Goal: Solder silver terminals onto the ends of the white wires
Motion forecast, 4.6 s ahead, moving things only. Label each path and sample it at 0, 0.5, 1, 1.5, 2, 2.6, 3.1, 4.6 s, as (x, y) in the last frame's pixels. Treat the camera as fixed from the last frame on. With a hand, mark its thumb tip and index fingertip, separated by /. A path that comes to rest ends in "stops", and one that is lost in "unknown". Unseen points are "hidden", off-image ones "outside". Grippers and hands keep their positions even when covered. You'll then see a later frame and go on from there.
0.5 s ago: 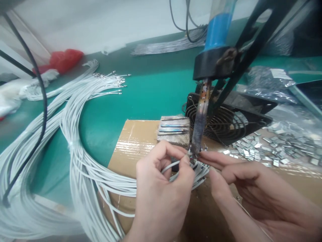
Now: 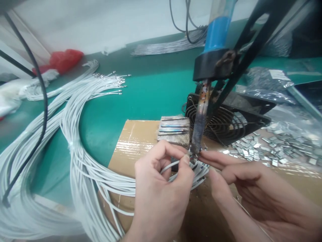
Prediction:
left hand: (189, 158)/(189, 165) (189, 157)/(189, 163) (190, 159)/(190, 166) (189, 159)/(191, 167) (188, 159)/(190, 168) (189, 160)/(191, 167) (189, 161)/(192, 168) (189, 164)/(193, 171)
right hand: (207, 173)/(214, 184) (206, 173)/(214, 184) (204, 172)/(212, 182) (204, 175)/(212, 182) (206, 174)/(211, 179) (204, 174)/(210, 179) (203, 173)/(209, 178) (207, 177)/(207, 177)

